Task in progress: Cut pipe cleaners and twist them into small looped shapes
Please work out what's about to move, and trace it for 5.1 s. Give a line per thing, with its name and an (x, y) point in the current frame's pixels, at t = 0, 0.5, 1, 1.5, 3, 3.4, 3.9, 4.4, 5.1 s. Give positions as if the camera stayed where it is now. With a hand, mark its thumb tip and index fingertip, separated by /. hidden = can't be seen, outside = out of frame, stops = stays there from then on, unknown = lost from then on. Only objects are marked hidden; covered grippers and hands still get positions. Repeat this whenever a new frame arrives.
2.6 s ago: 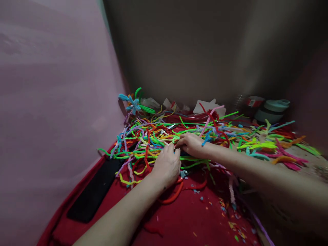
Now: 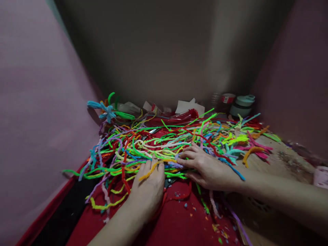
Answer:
tangled bunch of colorful pipe cleaners: (153, 150) (152, 151) (149, 145) (148, 135) (148, 141) (145, 140) (144, 138) (148, 141) (148, 136)
left hand: (156, 175)/(160, 169) (158, 172)/(161, 163) (152, 159)/(149, 146) (155, 162)/(157, 151) (147, 152)/(148, 149) (146, 153)/(147, 139) (142, 156)/(145, 141) unknown
right hand: (188, 174)/(176, 166) (186, 172)/(174, 158) (174, 130)/(168, 130) (155, 106)/(153, 107) (172, 149)/(165, 141) (169, 129)/(167, 131) (168, 116)/(164, 119) (185, 128)/(184, 132) (163, 149)/(163, 151)

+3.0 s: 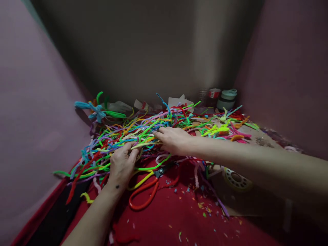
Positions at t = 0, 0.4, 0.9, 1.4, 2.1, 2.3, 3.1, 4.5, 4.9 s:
blue pipe cleaner: hidden hidden hidden hidden hidden hidden (220, 111) (207, 150) (233, 200)
tangled bunch of colorful pipe cleaners: (138, 137) (135, 137) (135, 135) (136, 135) (139, 133) (137, 134) (137, 138) (142, 145) (142, 145)
left hand: (139, 147)/(139, 145) (137, 148)/(137, 135) (135, 152)/(137, 138) unknown
right hand: (162, 142)/(156, 136) (159, 125)/(157, 127) (157, 113)/(153, 116) (171, 122)/(171, 125) (155, 144)/(155, 146) (155, 152)/(155, 146) (220, 110)/(224, 111) (220, 115)/(216, 116) (220, 124)/(220, 125)

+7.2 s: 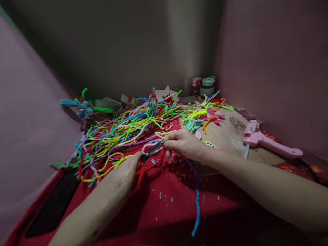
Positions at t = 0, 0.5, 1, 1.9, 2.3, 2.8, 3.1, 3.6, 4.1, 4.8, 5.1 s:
blue pipe cleaner: (197, 175) (198, 176) (194, 174) (196, 182) (196, 183) (196, 179) (196, 179) (196, 179) (193, 174) (190, 184) (189, 184)
scissors with red and yellow handles: (141, 161) (140, 162) (140, 170) (136, 158) (138, 159) (141, 158) (142, 159) (142, 161) stops
left hand: (133, 169)/(144, 154) (131, 172)/(142, 157) (134, 173)/(143, 164) (129, 168)/(137, 153) (129, 168)/(138, 153) (126, 170)/(137, 155) (128, 171)/(139, 156) (129, 172)/(140, 157) (136, 170)/(143, 160) (157, 129)/(159, 132) (161, 134)/(163, 137)
right hand: (164, 146)/(166, 152) (162, 147)/(167, 152) (166, 134)/(167, 136) (166, 143)/(167, 149) (166, 145)/(169, 152) (168, 146)/(170, 156) (168, 145)/(169, 156) (167, 145)/(169, 155) (168, 133)/(171, 136) (161, 145)/(157, 149) (161, 145)/(160, 149)

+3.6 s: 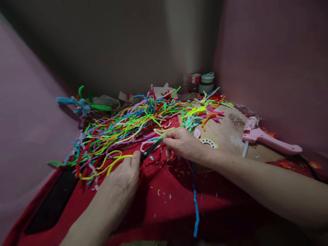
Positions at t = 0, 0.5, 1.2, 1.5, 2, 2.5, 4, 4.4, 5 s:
blue pipe cleaner: (194, 176) (191, 171) (188, 181) (187, 181) (157, 147) (155, 143) (140, 131) (137, 134) (117, 113)
left hand: (127, 170)/(138, 155) (134, 167)/(141, 157) (155, 126)/(157, 129) (158, 131)/(161, 134) (115, 115)/(119, 124) (152, 132)/(154, 136) (143, 128)/(142, 130) (133, 121)/(134, 126) (146, 128)/(148, 130)
right hand: (165, 143)/(167, 153) (166, 131)/(169, 133) (159, 142)/(154, 147) (159, 142)/(157, 147) (158, 151)/(156, 158) (159, 147)/(155, 153) (161, 149)/(156, 155) (161, 150)/(156, 154) (159, 147)/(156, 150)

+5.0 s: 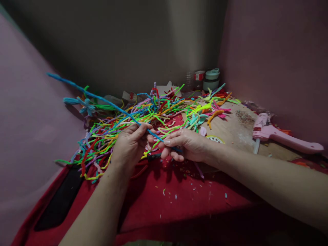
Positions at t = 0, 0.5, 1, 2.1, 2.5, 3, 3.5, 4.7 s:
blue pipe cleaner: (120, 110) (114, 104) (118, 100) (136, 123) (137, 125) (136, 126) (136, 132) (137, 136)
scissors with red and yellow handles: (146, 156) (146, 156) (146, 156) (146, 156) (145, 159) (134, 154) (136, 151) (141, 153)
left hand: (150, 125)/(152, 127) (160, 134)/(155, 138) (157, 131)/(153, 135) (152, 152)/(149, 154) (140, 162)/(143, 164) (133, 158)/(131, 157) (131, 157)/(132, 154) (134, 160)/(135, 163)
right hand: (164, 145)/(160, 148) (164, 144)/(161, 146) (163, 144)/(163, 146) (166, 132)/(169, 133) (169, 135)/(169, 133) (170, 131)/(172, 131) (169, 133)/(172, 133) (168, 136)/(170, 138)

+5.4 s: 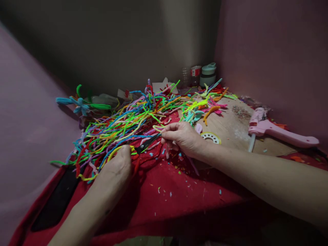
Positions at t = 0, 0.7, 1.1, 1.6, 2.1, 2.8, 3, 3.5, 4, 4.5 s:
blue pipe cleaner: (129, 137) (129, 139) (131, 139) (131, 139) (130, 141) (130, 142) (130, 141) (129, 128) (104, 129) (145, 126)
scissors with red and yellow handles: (135, 152) (137, 154) (138, 153) (133, 156) (136, 155) (136, 155) (137, 156) (144, 162) (140, 165) (140, 165)
left hand: (126, 160)/(130, 164) (133, 161)/(132, 165) (128, 162)/(131, 162) (128, 165)/(128, 166) (129, 164)/(132, 167) (133, 165)/(131, 166) (131, 166)/(132, 167) (143, 160)/(144, 157) (120, 124)/(121, 133) (145, 119)/(143, 130)
right hand: (161, 135)/(163, 137) (161, 139)/(164, 140) (163, 136)/(165, 137) (163, 134)/(168, 132) (163, 136)/(168, 133) (163, 136)/(168, 134) (163, 137)/(167, 134) (165, 128)/(170, 127) (159, 129)/(166, 133) (155, 131)/(150, 127)

